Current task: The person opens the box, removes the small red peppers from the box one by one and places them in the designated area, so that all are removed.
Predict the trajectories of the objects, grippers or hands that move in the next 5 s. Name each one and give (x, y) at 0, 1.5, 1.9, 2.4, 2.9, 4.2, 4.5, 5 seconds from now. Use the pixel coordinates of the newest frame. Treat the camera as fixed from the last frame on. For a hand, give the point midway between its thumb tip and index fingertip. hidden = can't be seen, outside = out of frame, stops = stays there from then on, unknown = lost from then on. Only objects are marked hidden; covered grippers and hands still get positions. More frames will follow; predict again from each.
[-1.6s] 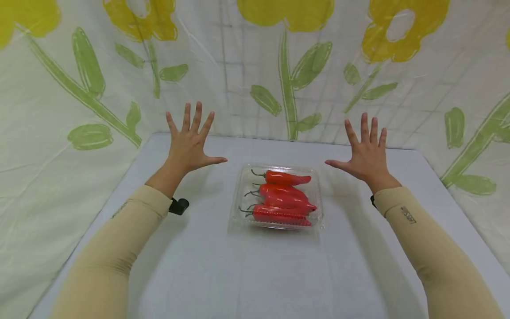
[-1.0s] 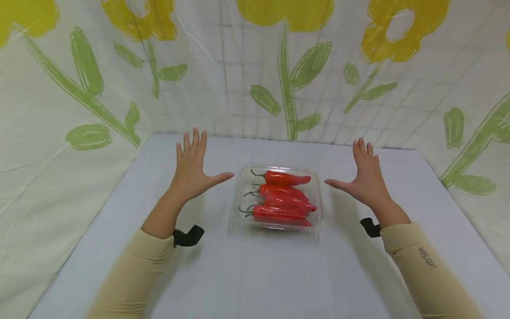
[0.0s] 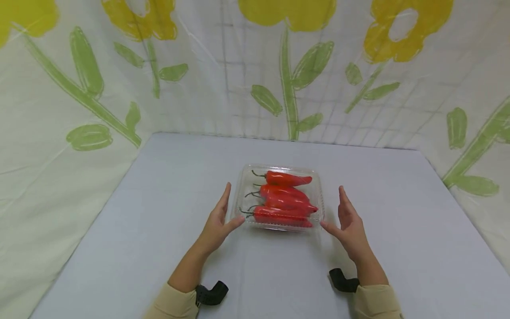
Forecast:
left hand: (232, 199) (237, 208) (235, 209) (234, 209) (234, 209) (234, 209) (233, 204) (235, 188)
right hand: (327, 204) (312, 214) (314, 213) (314, 214) (314, 215) (319, 215) (328, 202) (318, 184)

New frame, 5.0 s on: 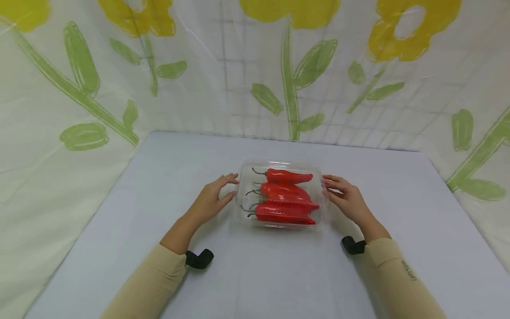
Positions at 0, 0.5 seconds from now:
left hand: (233, 190) (237, 157)
right hand: (319, 187) (318, 164)

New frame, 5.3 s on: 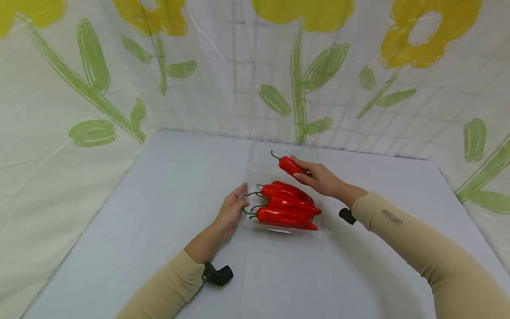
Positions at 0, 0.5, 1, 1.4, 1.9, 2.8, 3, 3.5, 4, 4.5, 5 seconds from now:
small red pepper: (296, 169) (317, 161) (335, 160) (343, 158) (336, 160) (331, 166) stops
right hand: (290, 166) (315, 151) (336, 148) (344, 147) (335, 151) (333, 158) (334, 158) (339, 153) (324, 153) (289, 176) (277, 187)

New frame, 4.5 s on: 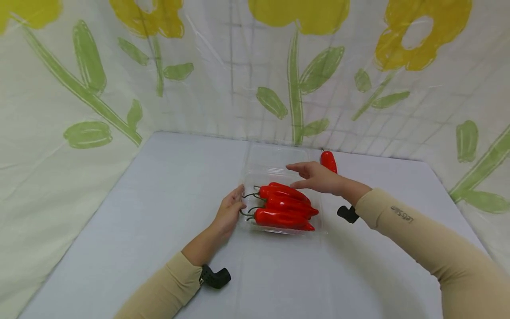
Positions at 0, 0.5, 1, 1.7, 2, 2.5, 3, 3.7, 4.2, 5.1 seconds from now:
small red pepper: (281, 195) (281, 195) (282, 195) (281, 195) (281, 195) (281, 195) (281, 194) (282, 187) (284, 187) (298, 181)
right hand: (286, 177) (275, 188) (270, 191) (270, 191) (271, 191) (272, 191) (274, 192) (275, 188) (276, 183) (294, 178)

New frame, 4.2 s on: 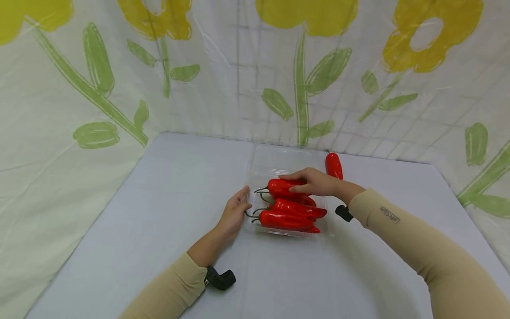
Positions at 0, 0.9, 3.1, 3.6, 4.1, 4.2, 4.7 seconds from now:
small red pepper: (289, 189) (304, 183) hidden (361, 167) (357, 170) stops
right hand: (282, 185) (300, 180) unknown

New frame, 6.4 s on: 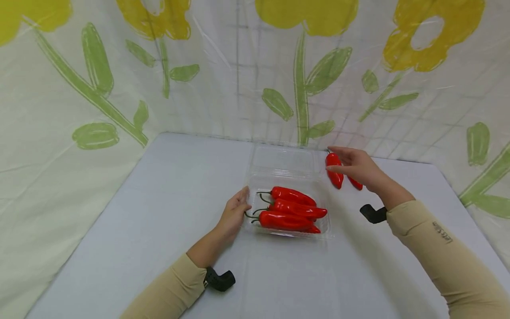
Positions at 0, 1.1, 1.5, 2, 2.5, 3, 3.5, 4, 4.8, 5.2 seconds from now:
small red pepper: (299, 208) (295, 209) (293, 208) (292, 206) (292, 204) (293, 198) (303, 193) (314, 188) (337, 172) (355, 168)
right hand: (324, 158) (285, 204) (284, 208) (282, 209) (280, 207) (285, 198) (292, 190) (305, 182) (333, 163) (353, 159)

